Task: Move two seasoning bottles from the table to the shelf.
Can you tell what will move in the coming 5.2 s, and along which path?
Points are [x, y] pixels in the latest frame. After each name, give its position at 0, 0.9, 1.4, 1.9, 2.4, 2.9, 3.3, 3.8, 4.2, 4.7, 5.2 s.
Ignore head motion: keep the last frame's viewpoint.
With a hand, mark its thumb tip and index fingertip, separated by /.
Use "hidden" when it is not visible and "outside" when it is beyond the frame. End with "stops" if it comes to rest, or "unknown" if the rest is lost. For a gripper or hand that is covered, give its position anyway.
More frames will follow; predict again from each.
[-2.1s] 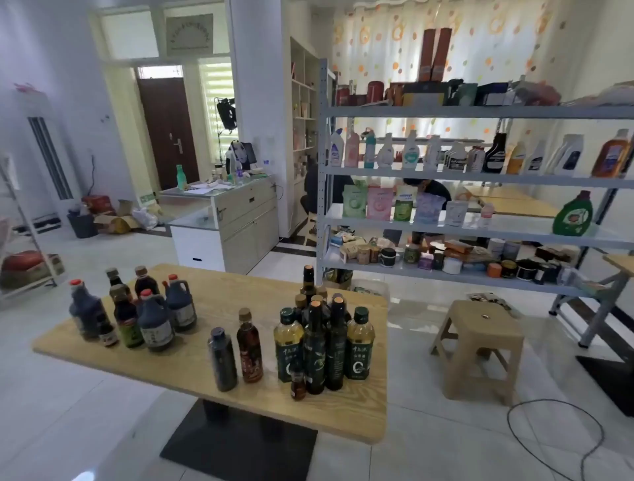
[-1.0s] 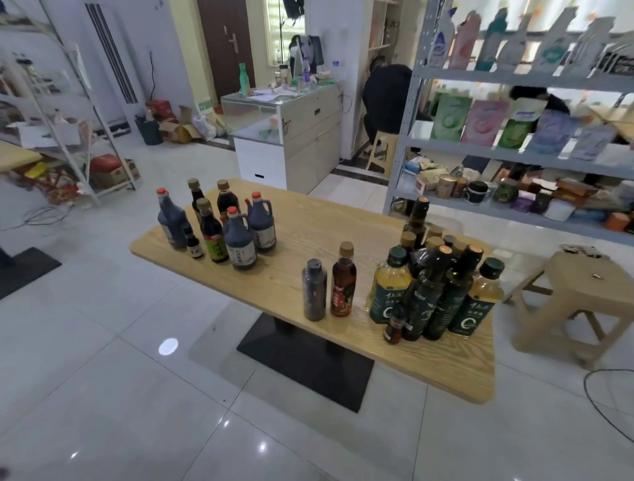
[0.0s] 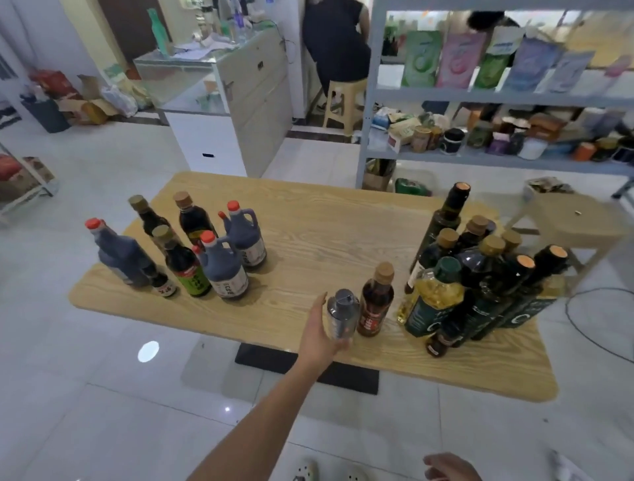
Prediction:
black seasoning bottle with gold lettering: [337, 320] [328, 319] [315, 309] [308, 310] [305, 292] [235, 335] outside hidden hidden hidden hidden
amber sesame oil bottle with red label: [375, 301] [375, 301] [374, 302] [369, 313] [351, 287] [294, 299] outside hidden hidden hidden hidden

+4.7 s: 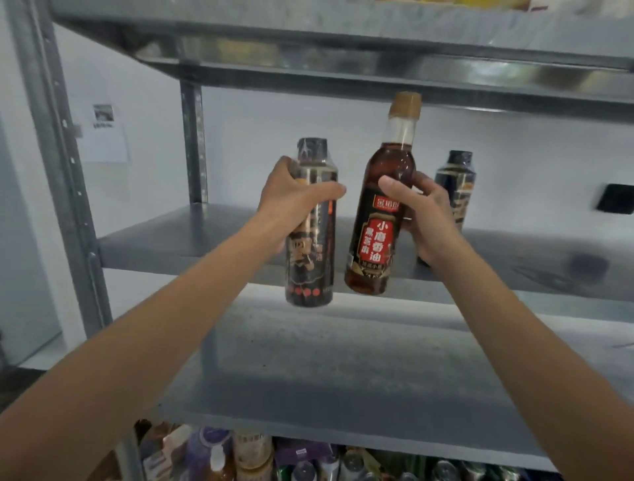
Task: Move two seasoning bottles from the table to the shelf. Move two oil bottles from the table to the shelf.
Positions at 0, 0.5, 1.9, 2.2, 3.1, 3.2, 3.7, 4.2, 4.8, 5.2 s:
black seasoning bottle with gold lettering: [311, 226] [320, 203] stops
amber sesame oil bottle with red label: [381, 203] [358, 191] [357, 185] stops
left hand: [345, 190]/[314, 171] [350, 172]/[320, 159] outside/[406, 476] outside unknown
right hand: [374, 184]/[385, 173] [358, 176]/[366, 172] outside/[460, 473] outside unknown

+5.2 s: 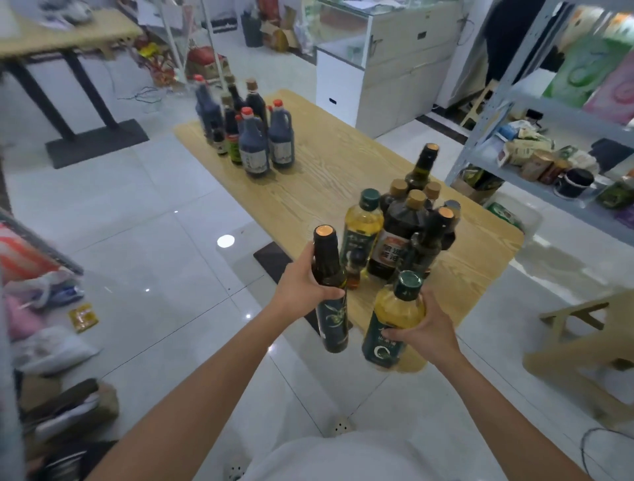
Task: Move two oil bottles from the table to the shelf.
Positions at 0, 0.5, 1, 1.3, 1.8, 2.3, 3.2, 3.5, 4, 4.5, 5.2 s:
tall dark green olive oil bottle: [330, 293] [35, 312] hidden hidden hidden hidden hidden hidden hidden hidden hidden
yellow camellia oil bottle with green cap: [393, 321] [147, 306] outside hidden hidden hidden hidden hidden hidden hidden hidden
left hand: [346, 291]/[330, 248] [50, 303]/outside unknown
right hand: [379, 333]/[409, 288] [139, 324]/[152, 256] outside unknown

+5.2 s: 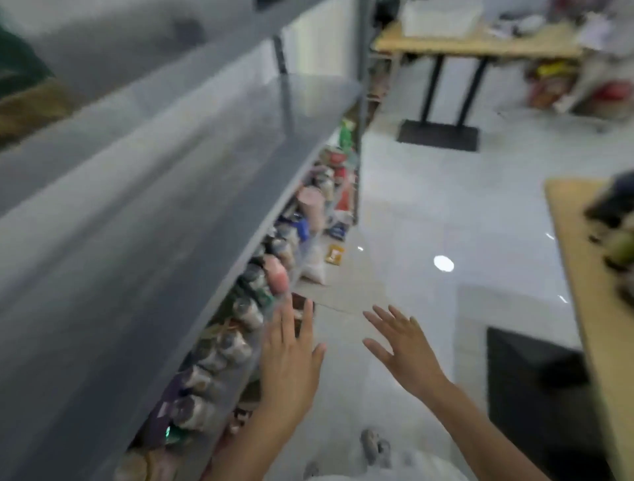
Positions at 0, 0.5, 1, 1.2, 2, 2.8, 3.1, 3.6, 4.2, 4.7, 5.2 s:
yellow camellia oil bottle with green cap: hidden outside outside outside outside [538, 366] [386, 315] [164, 275] hidden hidden hidden
tall dark green olive oil bottle: hidden outside outside outside outside outside [551, 380] [271, 168] hidden hidden hidden
left hand: [322, 363]/[304, 313] [511, 459]/[522, 405] outside outside outside [599, 430]/[568, 324] [420, 367]/[389, 267] [209, 294]/[106, 194] unknown
right hand: [372, 337]/[364, 311] outside outside outside outside outside [494, 376]/[546, 348] [239, 211]/[253, 159] unknown

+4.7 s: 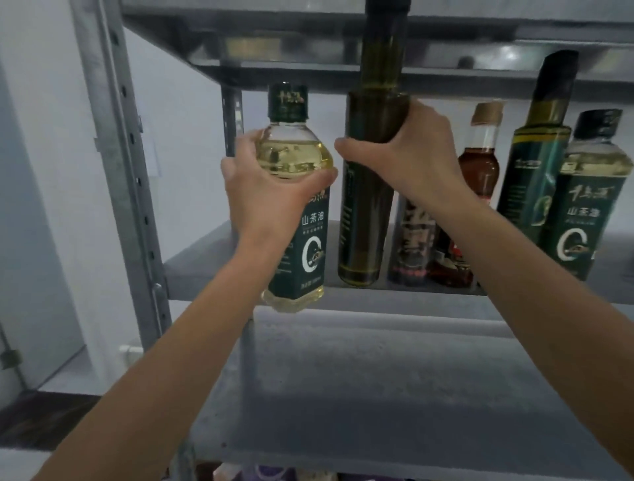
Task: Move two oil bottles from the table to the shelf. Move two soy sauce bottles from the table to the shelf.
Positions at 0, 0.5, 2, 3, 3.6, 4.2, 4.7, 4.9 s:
yellow camellia oil bottle with green cap: [293, 200] [290, 190] [320, 186] hidden hidden hidden hidden hidden
tall dark green olive oil bottle: [372, 149] [350, 164] [377, 172] hidden hidden hidden hidden hidden
left hand: [339, 165]/[268, 128] [322, 160]/[267, 129] [348, 226]/[302, 201] outside unknown
right hand: [331, 136]/[360, 119] [322, 153]/[355, 142] [345, 266]/[387, 231] outside unknown

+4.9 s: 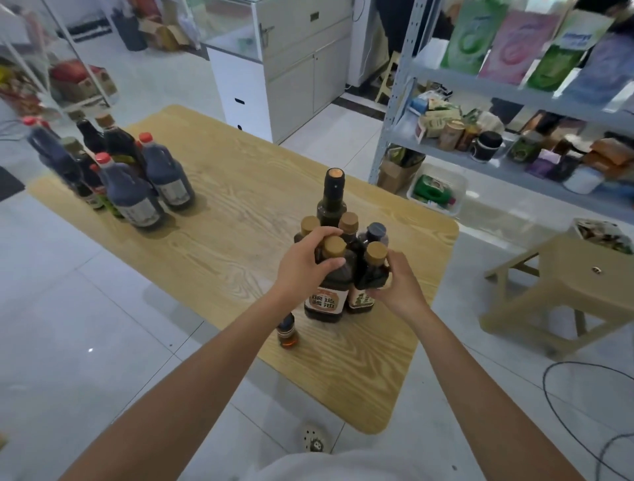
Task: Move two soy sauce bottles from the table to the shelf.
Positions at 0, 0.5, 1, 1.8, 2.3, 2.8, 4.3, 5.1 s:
large soy sauce bottle with red and white label: [328, 282] [336, 284] [342, 290] [333, 310] [158, 418] hidden hidden hidden
soy sauce bottle with cream label: [368, 279] [376, 292] [384, 298] [393, 319] [240, 405] hidden hidden hidden
left hand: [342, 258]/[341, 230] [360, 265]/[352, 252] [372, 304]/[323, 255] [351, 329]/[324, 267] outside/[24, 423] unknown
right hand: [364, 289]/[374, 254] [360, 297]/[381, 272] [367, 314]/[387, 279] [376, 327]/[394, 293] [210, 407]/[238, 338] unknown

